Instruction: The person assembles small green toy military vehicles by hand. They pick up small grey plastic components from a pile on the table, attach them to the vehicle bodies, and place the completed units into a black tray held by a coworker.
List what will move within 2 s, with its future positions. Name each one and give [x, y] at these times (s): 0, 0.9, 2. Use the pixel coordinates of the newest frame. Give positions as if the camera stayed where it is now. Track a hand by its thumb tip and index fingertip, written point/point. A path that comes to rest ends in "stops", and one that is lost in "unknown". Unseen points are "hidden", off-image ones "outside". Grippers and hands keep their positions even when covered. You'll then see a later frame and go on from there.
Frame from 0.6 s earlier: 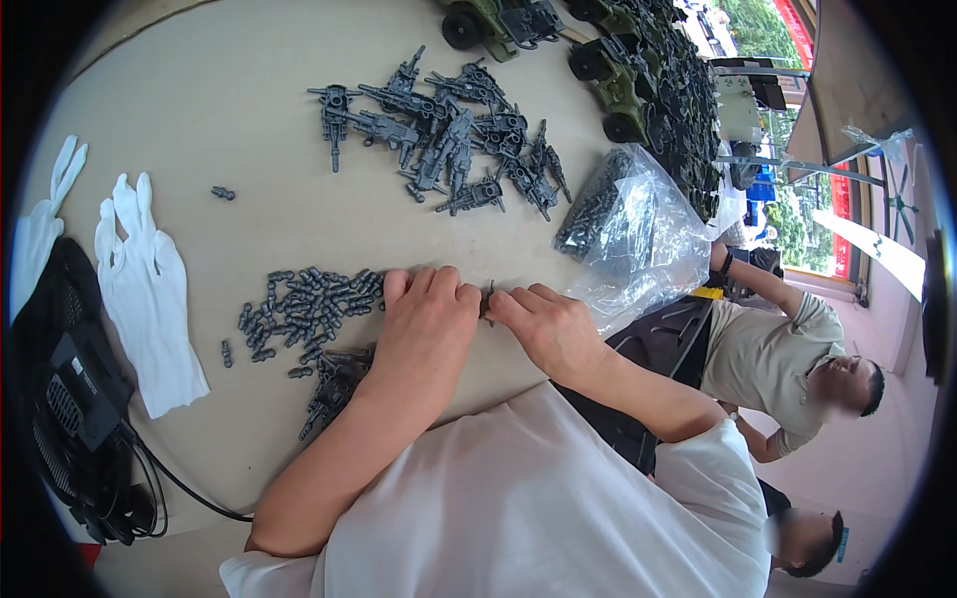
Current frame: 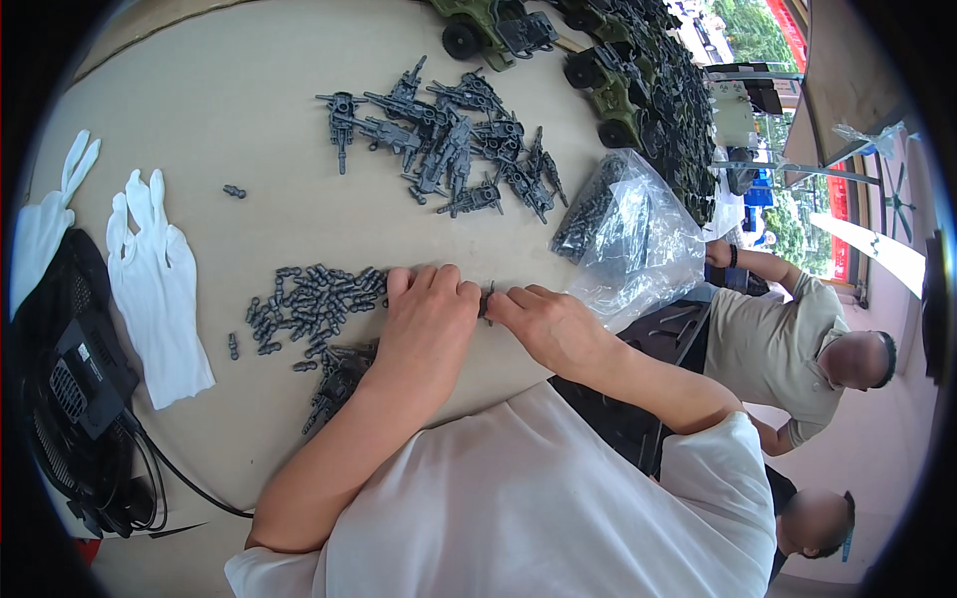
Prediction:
grey plastic toy machine gun: [486, 303] hidden [331, 129]
left hand: [461, 321]/[463, 306] [396, 364]/[394, 339] [335, 198]/[336, 142]
right hand: [512, 325]/[503, 312] [393, 282]/[375, 264] [490, 288]/[484, 271]

